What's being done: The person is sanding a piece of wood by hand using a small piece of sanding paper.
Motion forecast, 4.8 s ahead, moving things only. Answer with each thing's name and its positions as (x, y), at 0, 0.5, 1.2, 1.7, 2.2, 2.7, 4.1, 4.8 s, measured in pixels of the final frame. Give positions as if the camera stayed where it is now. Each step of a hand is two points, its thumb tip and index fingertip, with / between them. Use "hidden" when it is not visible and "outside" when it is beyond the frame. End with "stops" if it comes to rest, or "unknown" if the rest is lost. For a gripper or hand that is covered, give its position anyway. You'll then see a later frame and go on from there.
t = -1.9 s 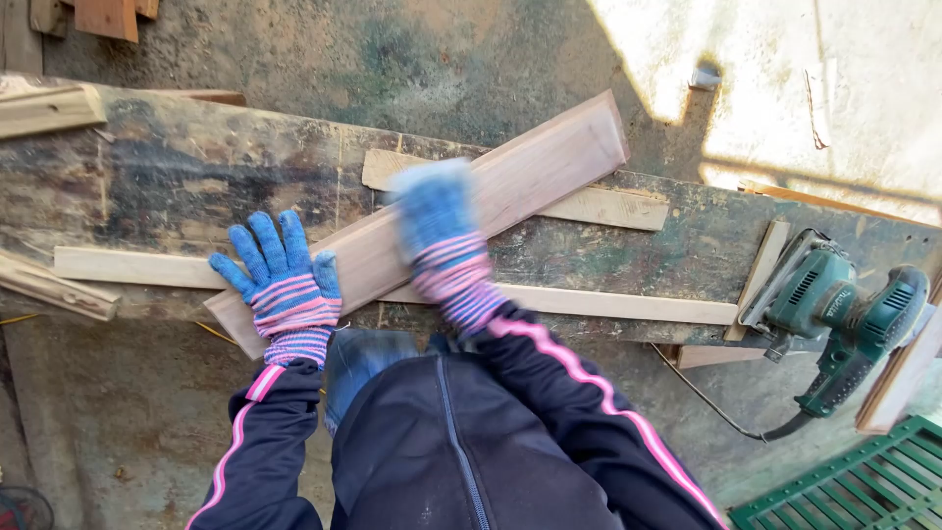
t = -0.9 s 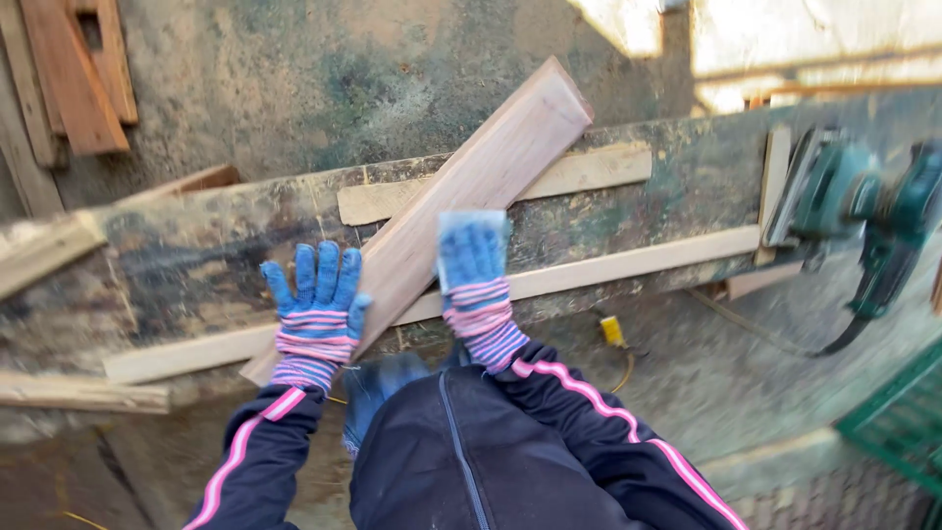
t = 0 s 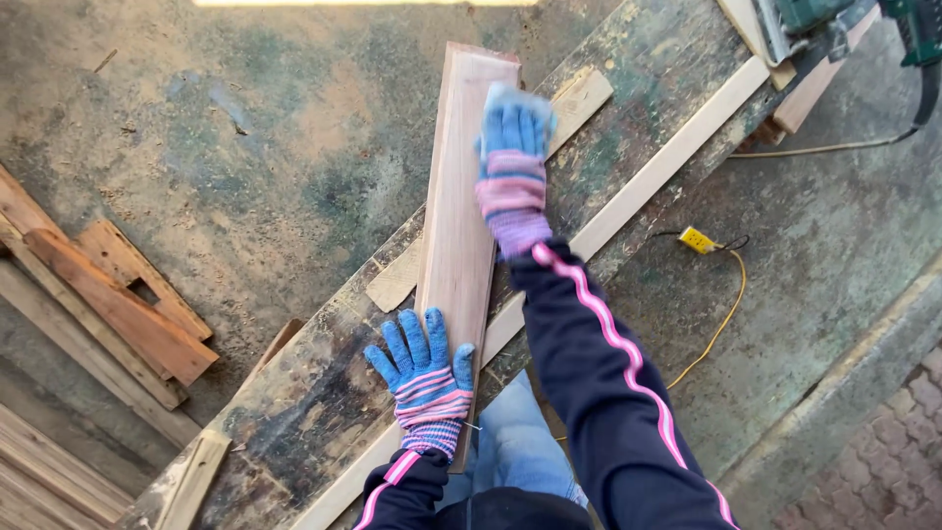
pale pinkish bevelled wooden board: (462, 243) (463, 234) (466, 227) (466, 223) (460, 221) (455, 224) (468, 248) (464, 283)
small blue-grey piece of sandpaper: (520, 106) (519, 68) (497, 220) (501, 184) (502, 170) (500, 176) (499, 229) (512, 156)
left hand: (469, 349)/(429, 310) (474, 344)/(435, 306) (471, 342)/(434, 305) (473, 340)/(435, 305) (472, 341)/(435, 304) (468, 344)/(431, 308) (478, 362)/(444, 319) (441, 367)/(388, 354)
right hand: (481, 147)/(495, 105) (480, 120)/(491, 76) (469, 265)/(476, 221) (467, 227)/(478, 187) (472, 215)/(481, 163) (473, 228)/(481, 182) (511, 270)/(482, 252) (540, 200)/(501, 193)

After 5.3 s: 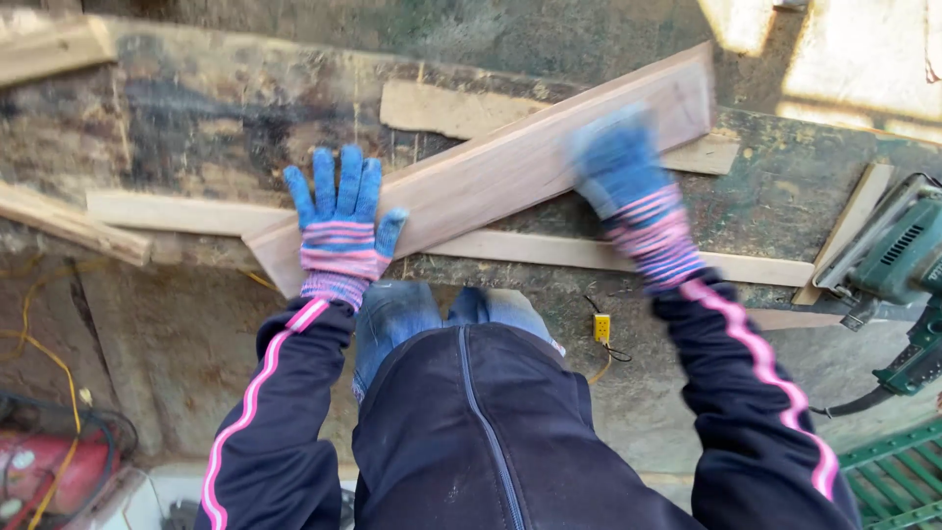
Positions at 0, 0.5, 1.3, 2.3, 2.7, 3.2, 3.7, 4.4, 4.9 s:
small blue-grey piece of sandpaper: (608, 137) (651, 131) (558, 163) (698, 116) (697, 66) (721, 64) (718, 60) (465, 194) (470, 190)
right hand: (598, 196)/(578, 164) (647, 196)/(620, 152) (550, 218)/(525, 186) (642, 163)/(652, 119) (653, 104)/(667, 60) (642, 123)/(660, 73) (619, 127)/(633, 78) (455, 240)/(438, 208) (493, 206)/(501, 164)

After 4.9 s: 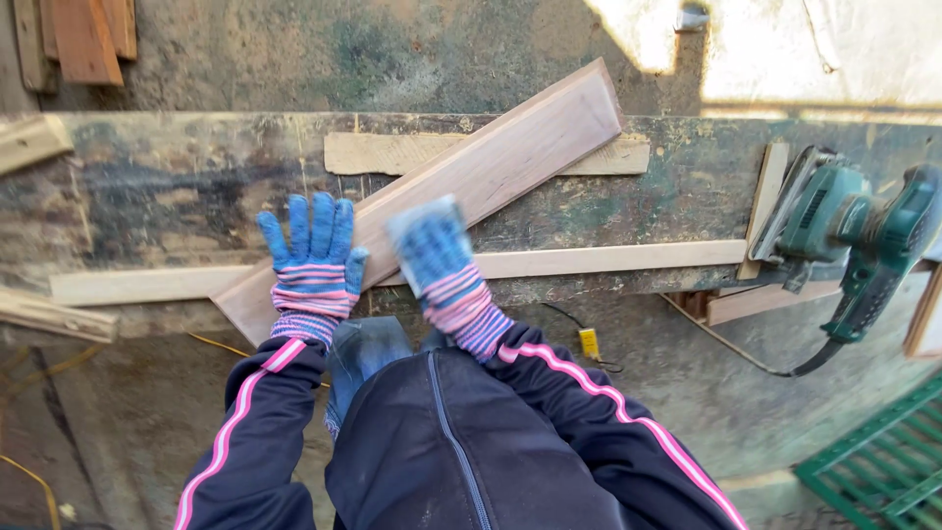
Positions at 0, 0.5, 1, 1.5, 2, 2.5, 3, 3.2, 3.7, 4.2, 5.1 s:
pale pinkish bevelled wooden board: (419, 206) (456, 182) (463, 174) (471, 173) (467, 169) (466, 166) (462, 164) (463, 171) (448, 173) (505, 172) (444, 197)
small blue-grey piece of sandpaper: (424, 222) (499, 187) (607, 116) (621, 109) (553, 152) (477, 195) (479, 195) (549, 158) (453, 164) (651, 47) (317, 225)
left hand: (364, 254)/(345, 203) (372, 249)/(366, 187) (377, 245)/(369, 184) (382, 247)/(373, 186) (382, 243)/(372, 183) (382, 239)/(373, 180) (383, 241)/(373, 181) (381, 243)/(373, 182) (380, 246)/(368, 185) (286, 303)/(258, 295) (299, 296)/(295, 309)
right hand: (448, 234)/(448, 195) (442, 205)/(478, 179) (542, 133)/(581, 112) (581, 133)/(607, 96) (520, 181)/(542, 143) (436, 239)/(459, 185) (455, 214)/(468, 176) (525, 179)/(537, 146) (426, 207)/(427, 162) (551, 120)/(543, 79) (377, 285)/(316, 260)

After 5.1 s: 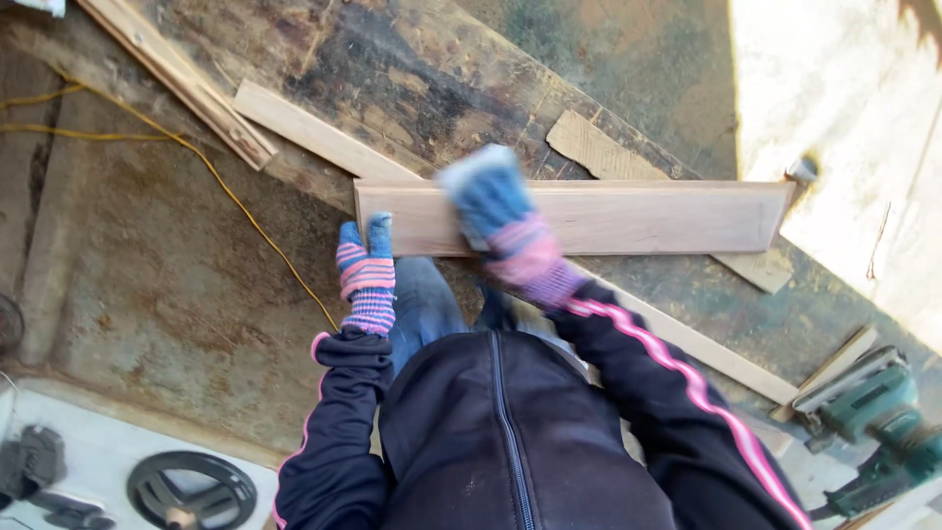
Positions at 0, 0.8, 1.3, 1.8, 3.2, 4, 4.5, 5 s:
pale pinkish bevelled wooden board: (571, 216) (560, 233) (563, 230) (559, 231) stops
small blue-grey piece of sandpaper: (477, 171) (642, 198) (643, 191) (670, 197) (643, 199) (730, 219) (746, 218) (707, 248)
left hand: (385, 216)/(359, 224) (494, 217)/(467, 178) (495, 208)/(469, 173) (497, 204)/(472, 169) (492, 205)/(466, 170) (490, 203)/(464, 168) (486, 203)/(460, 169) (491, 214)/(463, 165)
right hand: (485, 256)/(458, 201) (616, 236)/(619, 199) (617, 232)/(628, 192) (643, 245)/(650, 203) (591, 238)/(616, 200) (684, 245)/(707, 213) (676, 250)/(686, 214) (678, 280)/(681, 254)

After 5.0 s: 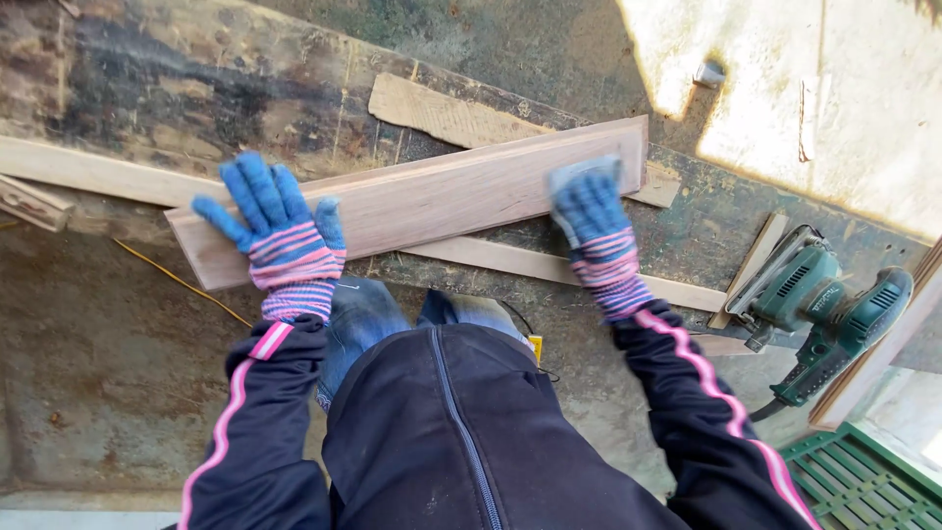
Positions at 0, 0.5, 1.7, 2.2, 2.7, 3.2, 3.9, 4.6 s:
pale pinkish bevelled wooden board: (412, 203) (419, 207) (413, 198) (452, 163) (492, 115) (495, 111) (501, 99) (493, 111)
small blue-grey piece of sandpaper: (583, 178) (568, 185) (577, 167) (615, 155) (556, 127) (609, 101) (613, 94) (552, 130)
left hand: (336, 207)/(279, 163) (349, 207)/(296, 167) (335, 193)/(284, 150) (341, 185)/(282, 107) (407, 201)/(421, 125) (408, 186)/(421, 121) (413, 180)/(422, 114) (409, 184)/(422, 123)
right hand: (566, 221)/(556, 193) (562, 226)/(543, 208) (562, 224)/(540, 181) (556, 174)/(580, 146) (503, 149)/(541, 110) (563, 103)/(609, 77) (533, 114)/(587, 83) (504, 156)/(560, 100)

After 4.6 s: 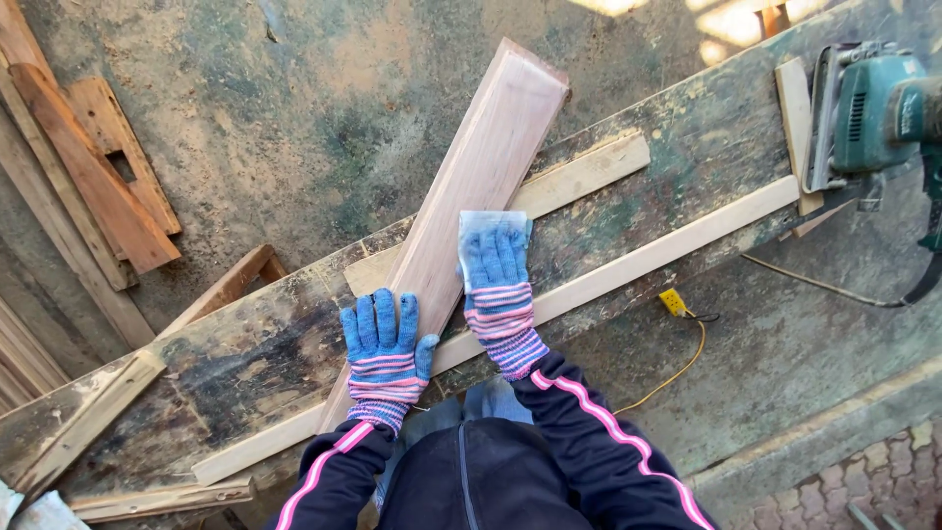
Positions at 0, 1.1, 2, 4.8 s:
pale pinkish bevelled wooden board: (449, 236) (439, 246) (434, 264) (438, 265)
small blue-grey piece of sandpaper: (493, 228) (445, 224) (438, 210) (528, 88)
left hand: (432, 340)/(408, 298) (431, 340)/(406, 297) (431, 351)/(406, 304) (425, 347)/(387, 304)
right hand: (479, 267)/(475, 219) (453, 248)/(427, 222) (439, 256)/(422, 218) (517, 144)/(516, 105)

